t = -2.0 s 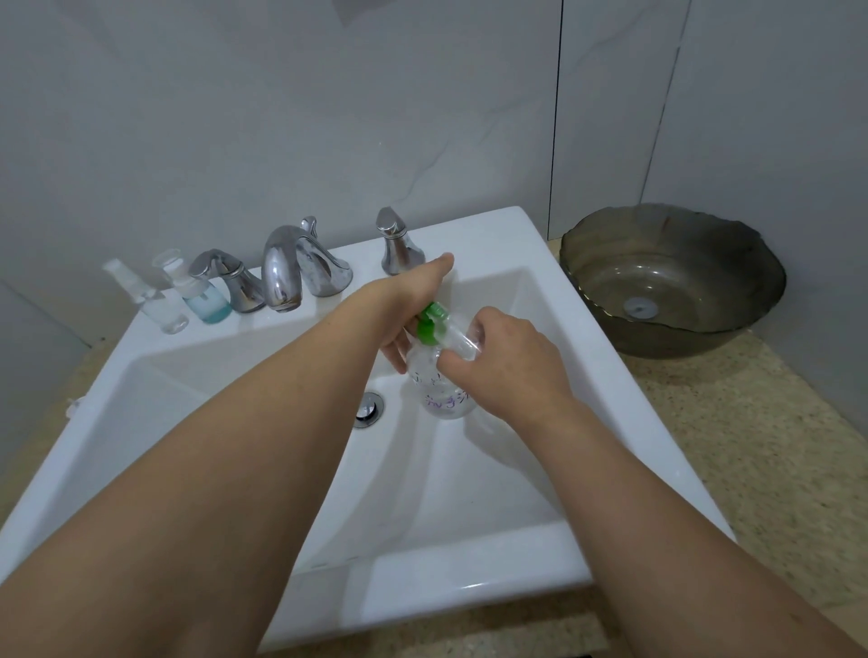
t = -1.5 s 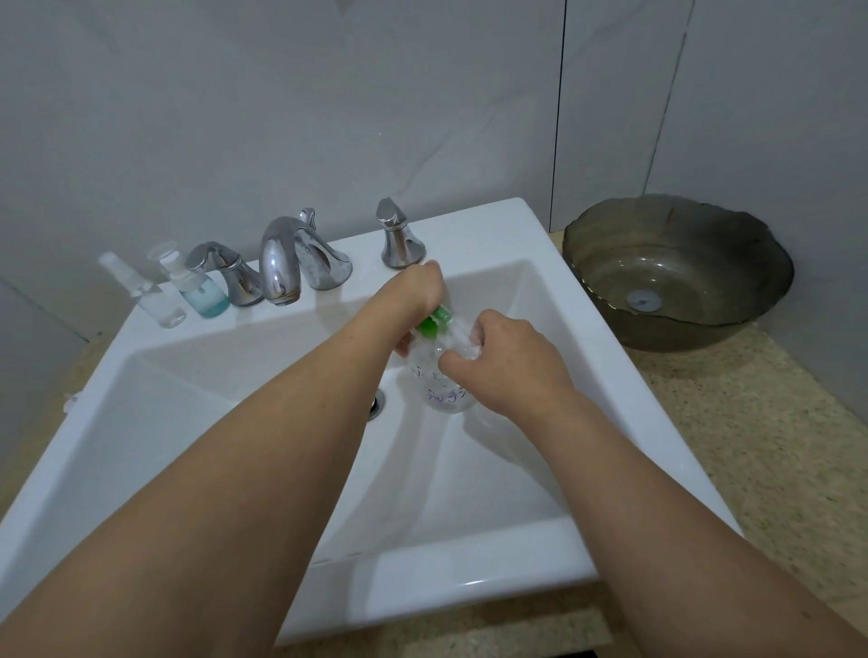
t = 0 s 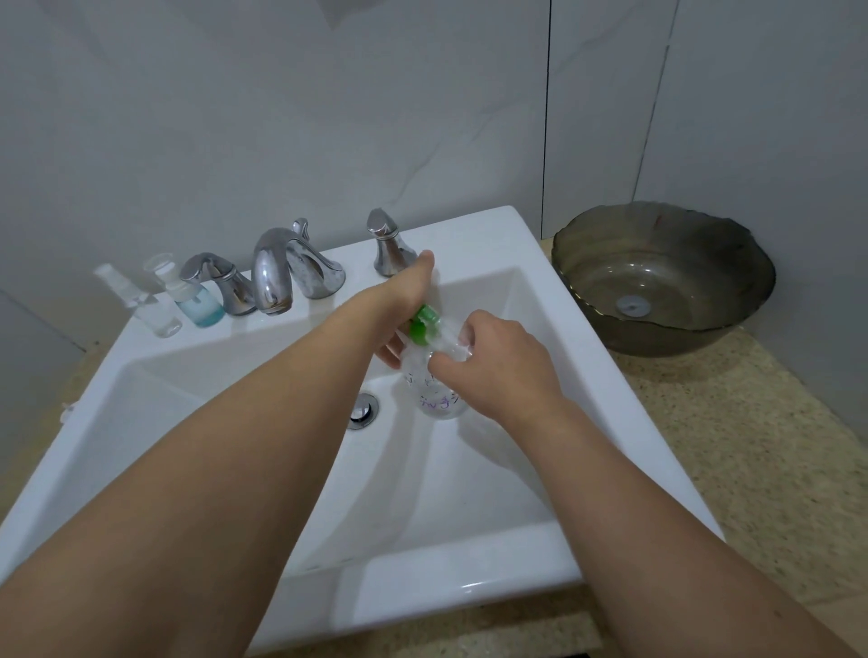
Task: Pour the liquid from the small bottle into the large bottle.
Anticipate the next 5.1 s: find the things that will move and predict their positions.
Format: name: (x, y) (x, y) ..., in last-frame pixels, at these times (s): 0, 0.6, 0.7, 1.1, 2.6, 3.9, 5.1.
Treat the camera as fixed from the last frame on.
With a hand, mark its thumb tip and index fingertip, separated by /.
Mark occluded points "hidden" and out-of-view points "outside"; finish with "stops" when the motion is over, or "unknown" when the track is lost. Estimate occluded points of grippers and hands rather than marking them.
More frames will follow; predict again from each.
left hand: (430, 261)/(431, 328) (412, 290)/(425, 319) (411, 288)/(426, 319) (436, 275)/(434, 328) (416, 289)/(429, 327) (405, 297)/(421, 317) (405, 296)/(421, 315)

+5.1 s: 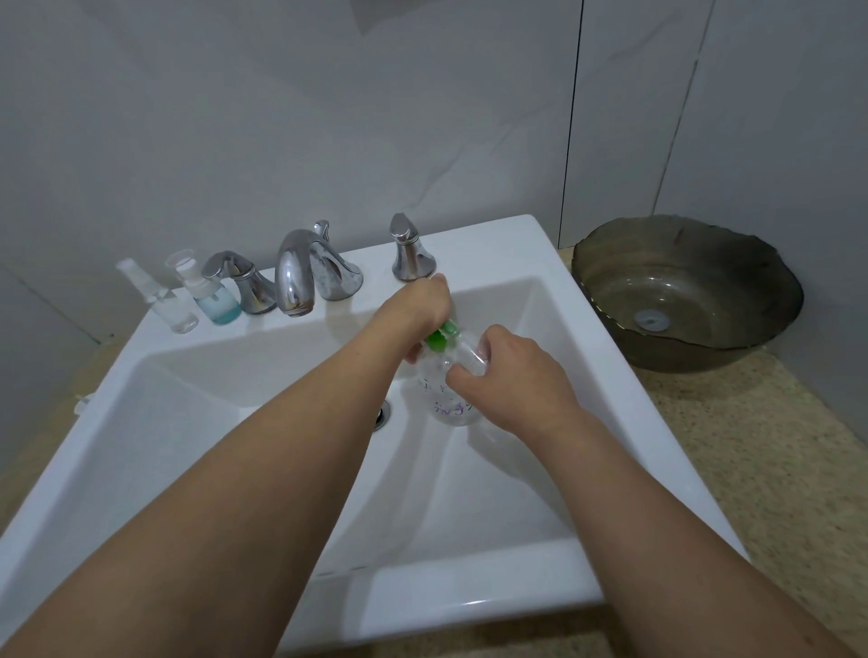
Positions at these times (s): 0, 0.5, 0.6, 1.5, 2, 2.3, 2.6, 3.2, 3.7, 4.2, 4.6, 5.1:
left hand: (423, 301)/(437, 321) (464, 265)/(448, 328) (463, 263)/(447, 329) (451, 276)/(445, 326) (441, 294)/(446, 326) (426, 302)/(438, 320) (435, 304)/(441, 325) (440, 298)/(444, 326) (431, 299)/(442, 319) (463, 284)/(453, 331) (424, 296)/(436, 315) (455, 287)/(445, 323)

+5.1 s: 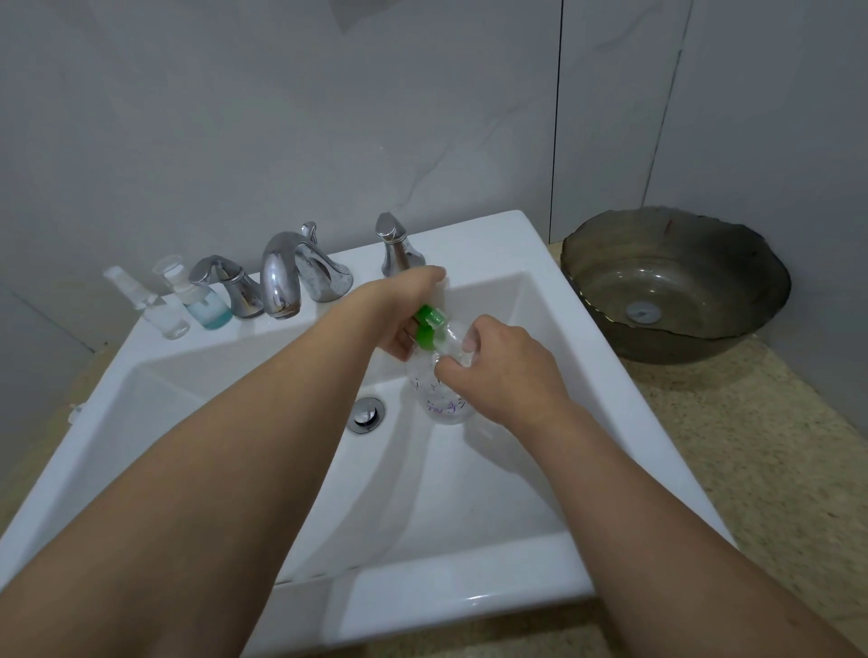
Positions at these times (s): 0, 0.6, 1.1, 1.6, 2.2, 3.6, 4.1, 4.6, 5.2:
left hand: (444, 284)/(436, 320) (419, 298)/(435, 317) (445, 284)/(443, 329) (438, 281)/(443, 324) (446, 287)/(443, 327) (429, 279)/(427, 325) (415, 280)/(431, 324) (432, 268)/(426, 324) (420, 273)/(429, 323)

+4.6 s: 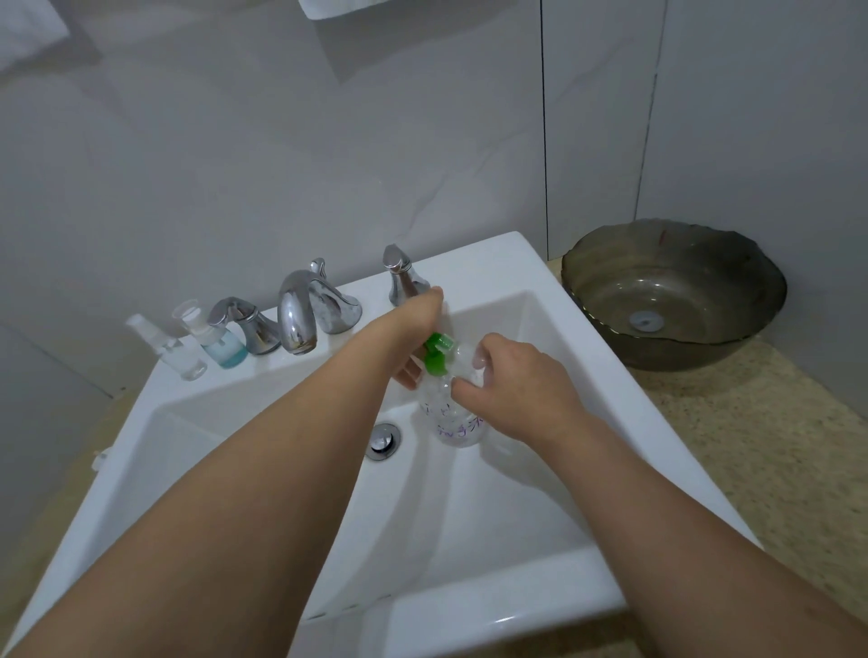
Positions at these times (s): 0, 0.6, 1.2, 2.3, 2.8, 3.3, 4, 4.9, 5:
left hand: (439, 294)/(436, 348) (428, 300)/(439, 347) (443, 291)/(431, 347) (444, 305)/(436, 353) (437, 306)/(434, 347) (421, 324)/(431, 340) (446, 312)/(445, 353) (458, 299)/(445, 357) (452, 307)/(449, 355)

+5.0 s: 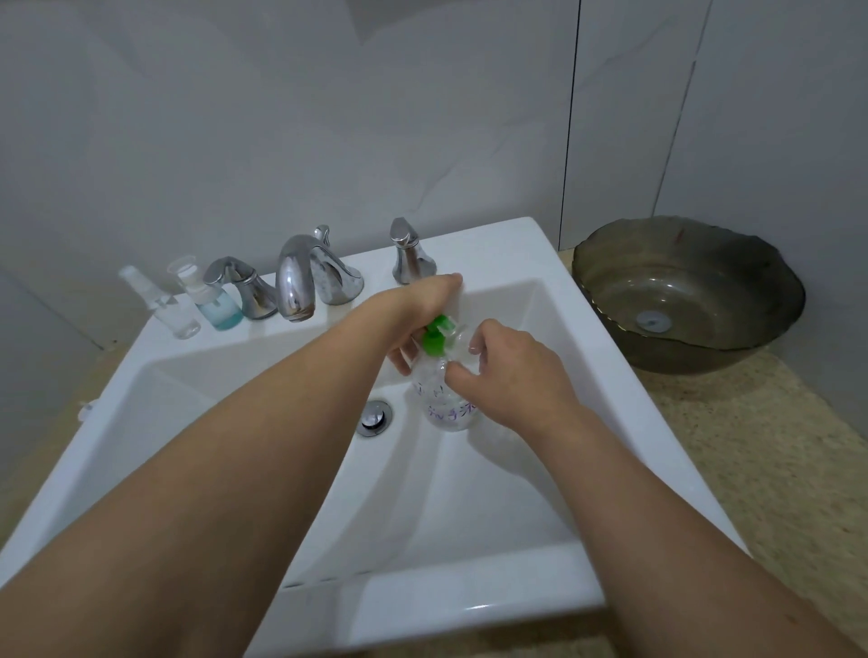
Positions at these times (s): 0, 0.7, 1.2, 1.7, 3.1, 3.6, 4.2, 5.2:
left hand: (457, 288)/(448, 338) (433, 301)/(444, 326) (459, 283)/(447, 337) (430, 288)/(445, 316) (427, 303)/(440, 325) (454, 271)/(446, 333) (423, 304)/(435, 322) (435, 298)/(442, 324)

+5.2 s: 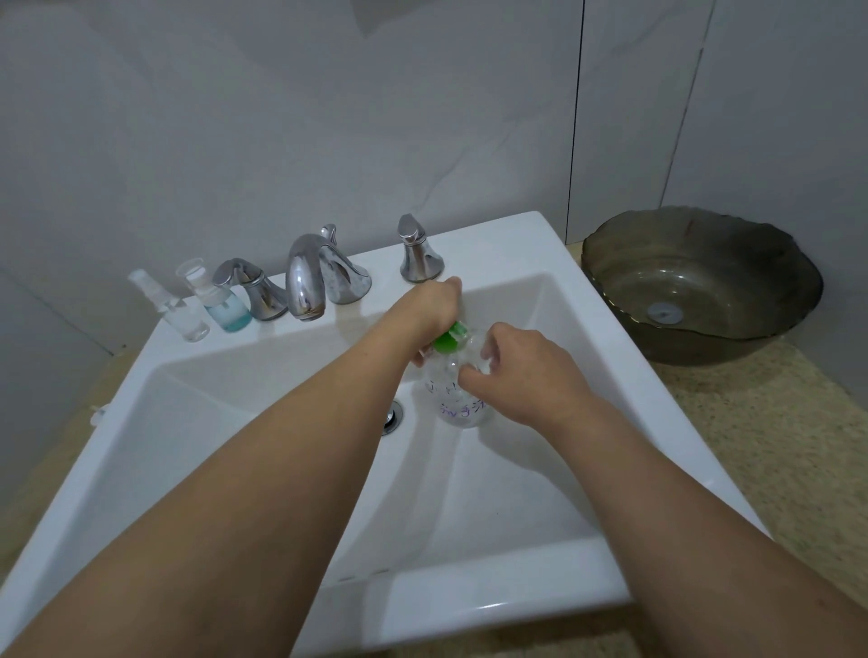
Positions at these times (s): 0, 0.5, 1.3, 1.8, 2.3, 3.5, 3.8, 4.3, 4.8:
left hand: (444, 295)/(451, 321) (444, 299)/(454, 323) (432, 300)/(447, 317) (454, 294)/(454, 329) (456, 289)/(455, 327) (461, 275)/(455, 326) (443, 284)/(447, 322) (483, 271)/(455, 329) (454, 282)/(455, 322)

